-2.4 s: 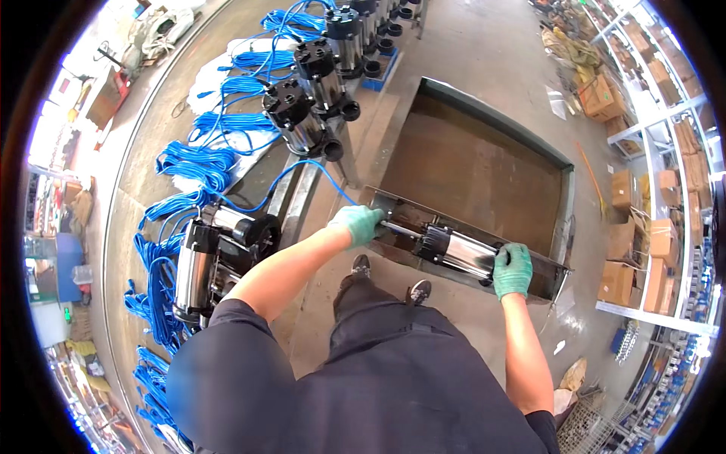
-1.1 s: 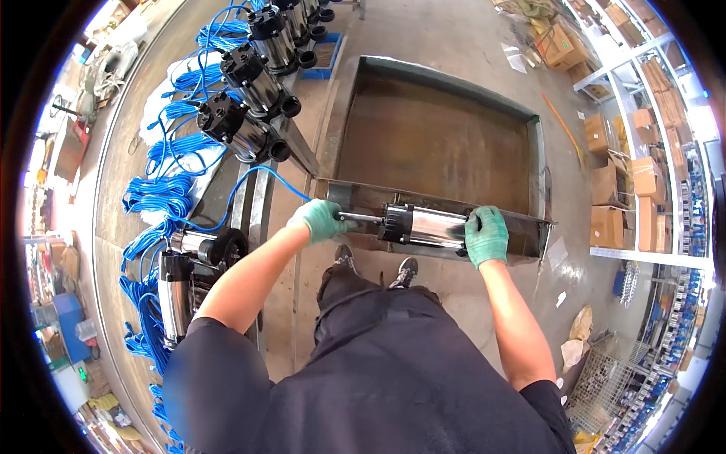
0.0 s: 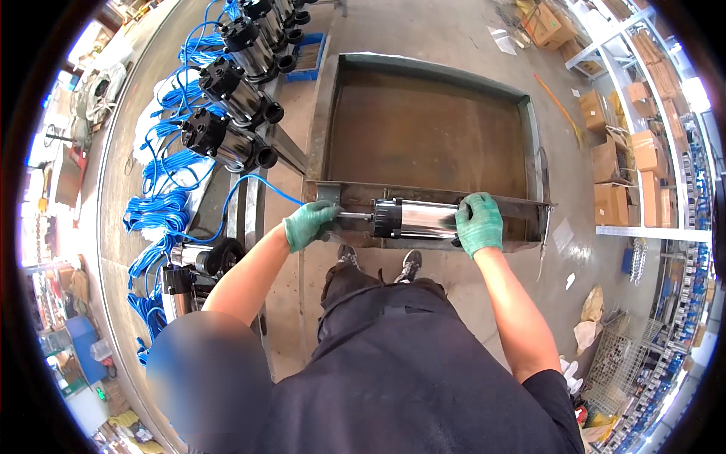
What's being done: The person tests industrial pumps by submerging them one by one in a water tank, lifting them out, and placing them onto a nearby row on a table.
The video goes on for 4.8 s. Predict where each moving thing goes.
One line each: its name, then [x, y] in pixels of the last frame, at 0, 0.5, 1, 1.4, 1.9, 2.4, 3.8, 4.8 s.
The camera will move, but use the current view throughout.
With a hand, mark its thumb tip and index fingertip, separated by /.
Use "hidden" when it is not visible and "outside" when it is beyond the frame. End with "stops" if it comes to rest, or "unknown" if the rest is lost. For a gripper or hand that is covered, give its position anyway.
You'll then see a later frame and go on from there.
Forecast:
steel and black pump with blue cable: [422, 219] [428, 220] [442, 222] [442, 222] [426, 220] [422, 220] [442, 220] [442, 220]
metal air inflator with hose: [546, 230] [546, 230] [543, 228] [487, 208] [317, 252] [313, 244] [528, 224] [549, 215]
left hand: [338, 208]/[342, 215] [327, 223]/[329, 206] [310, 229]/[306, 209] [446, 238]/[437, 200] [283, 207]/[298, 212] [309, 196]/[317, 211] [510, 205]/[520, 203] [287, 218]/[288, 200]
right hand: [463, 206]/[465, 205] [455, 206]/[459, 205] [532, 240]/[538, 244] [465, 250]/[465, 243] [459, 221]/[460, 212] [453, 208]/[455, 204] [543, 283]/[544, 261] [530, 232]/[535, 222]

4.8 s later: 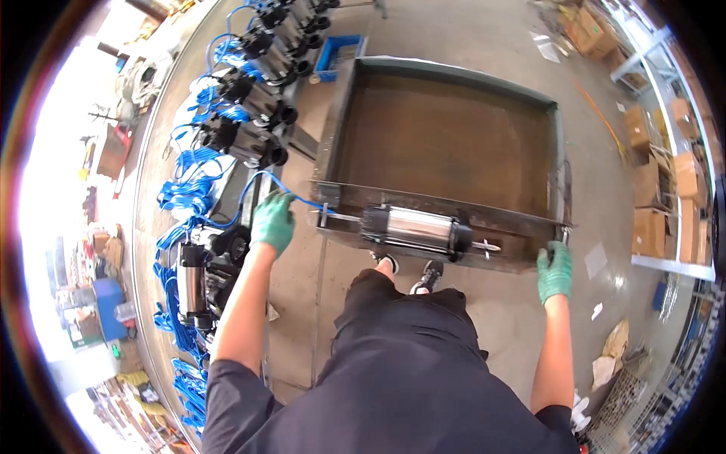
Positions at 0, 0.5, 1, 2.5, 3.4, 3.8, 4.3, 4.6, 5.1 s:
steel and black pump with blue cable: [416, 229] [427, 218] [452, 159] [436, 165] stops
metal T-handle tube fitting: [341, 217] [356, 199] [398, 149] [383, 157] stops
left hand: [289, 212]/[292, 196] [292, 189]/[279, 187] [368, 168]/[360, 170] [354, 158]/[346, 165] [351, 157]/[343, 166] [351, 157]/[342, 166] [351, 157]/[343, 165] [349, 158]/[341, 165] [369, 157]/[371, 145]
right hand: [540, 254]/[549, 243] [500, 219]/[496, 214] [489, 160]/[493, 153] [534, 186]/[539, 196] [531, 187]/[534, 200] stops

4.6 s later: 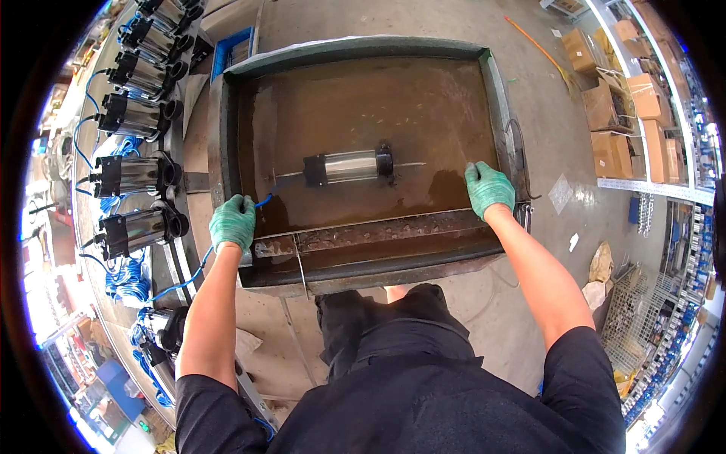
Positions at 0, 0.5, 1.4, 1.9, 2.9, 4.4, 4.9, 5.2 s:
steel and black pump with blue cable: [348, 167] [348, 167] [364, 166] [354, 177] [358, 176] [342, 267] [354, 267] [354, 267]
metal T-handle tube fitting: [288, 175] [288, 175] hidden hidden hidden [264, 278] [272, 264] [281, 263]
metal T-handle tube fitting: [408, 165] [408, 165] [401, 174] [392, 189] [395, 187] [424, 247] [437, 237] [443, 243]
left hand: [247, 198]/[243, 207] [266, 192]/[262, 178] [365, 162]/[354, 160] [350, 183]/[340, 176] [352, 181]/[340, 177] [398, 286]/[383, 276] [238, 298]/[232, 288] [256, 288]/[257, 267]
right hand: [470, 165]/[477, 174] [471, 165]/[476, 176] [466, 165]/[463, 173] [464, 165]/[462, 173] [467, 166]/[465, 174] [434, 249]/[424, 245] [439, 239]/[435, 235] [441, 240]/[449, 258]

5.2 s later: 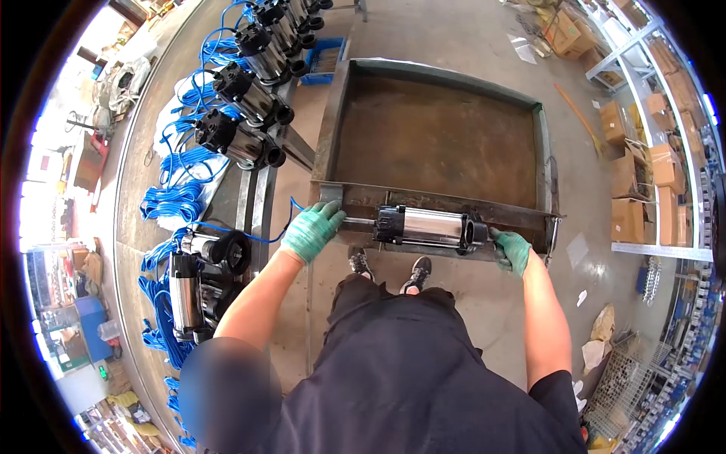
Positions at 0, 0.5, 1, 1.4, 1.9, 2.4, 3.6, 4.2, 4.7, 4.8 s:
steel and black pump with blue cable: [431, 227] [431, 227] [431, 227] [431, 227] [431, 227] [431, 227] [422, 227] [489, 228] [496, 230] [496, 230]
metal T-handle tube fitting: [357, 220] [355, 222] [355, 222] [354, 223] [355, 222] [356, 221] [333, 197] stops
left hand: [331, 232]/[342, 212] [342, 201]/[343, 213] [341, 204]/[344, 218] [339, 209]/[342, 214] [345, 210]/[343, 220] [343, 207]/[345, 213] [297, 235]/[290, 236] [375, 225]/[375, 221] [409, 229]/[403, 219] [409, 228]/[403, 218]
right hand: [492, 230]/[498, 244] [495, 243]/[490, 238] [493, 249]/[489, 239] [484, 248]/[493, 252] [497, 240]/[488, 229] [490, 246]/[485, 242] [535, 235]/[543, 232] [509, 238]/[515, 233] [505, 240]/[507, 240] [506, 238]/[507, 239]

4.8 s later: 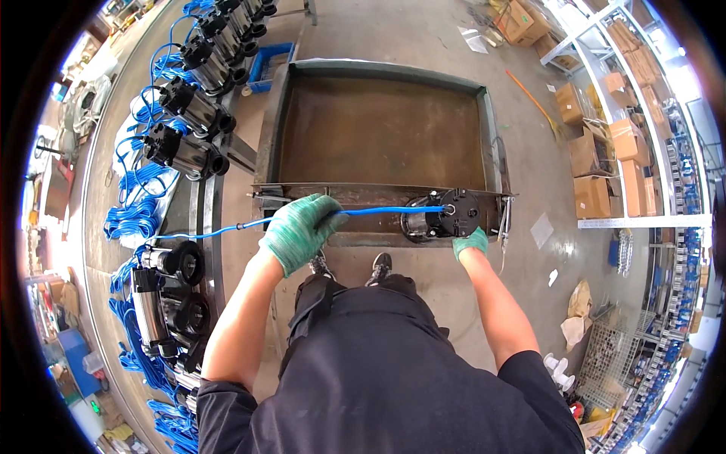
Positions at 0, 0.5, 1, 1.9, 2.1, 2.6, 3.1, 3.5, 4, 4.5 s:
steel and black pump with blue cable: [440, 215] [439, 215] [359, 216] [165, 219] [172, 212] stops
steel and black pump with blue cable: [151, 313] [151, 313] [151, 313] [151, 313] [151, 313] [161, 309] [148, 328] [90, 358] [116, 233] [351, 206]
left hand: [340, 219]/[334, 210] [332, 217]/[324, 212] [254, 201]/[246, 205] [112, 217]/[112, 213] [116, 245]/[113, 229] [148, 264]/[146, 262] [120, 268]/[128, 277] unknown
right hand: [457, 223]/[458, 224] [456, 223]/[459, 222] [400, 211]/[411, 192] [170, 208]/[185, 189] [171, 204]/[181, 189] [177, 206]/[190, 181] [284, 211]/[293, 211] [249, 231]/[253, 231] [213, 244]/[209, 217] [412, 197]/[406, 181]

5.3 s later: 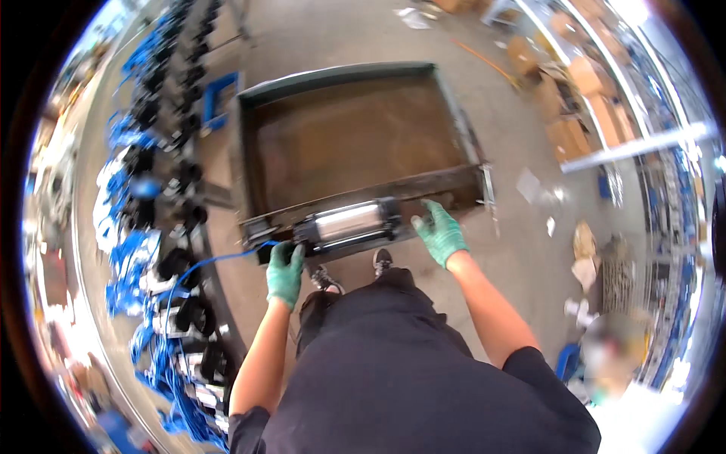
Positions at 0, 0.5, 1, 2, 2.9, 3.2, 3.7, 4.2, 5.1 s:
left hand: [300, 249]/[294, 245] [309, 245]/[284, 237] [307, 243]/[286, 236] [293, 248]/[285, 245] [290, 250]/[277, 242] stops
right hand: [413, 221]/[424, 204] [480, 196]/[475, 200] [483, 199]/[480, 197] [405, 209]/[402, 217] [400, 198]/[390, 213] [408, 214]/[401, 201] [406, 214]/[400, 203] [412, 216]/[402, 203] [402, 222]/[401, 212]

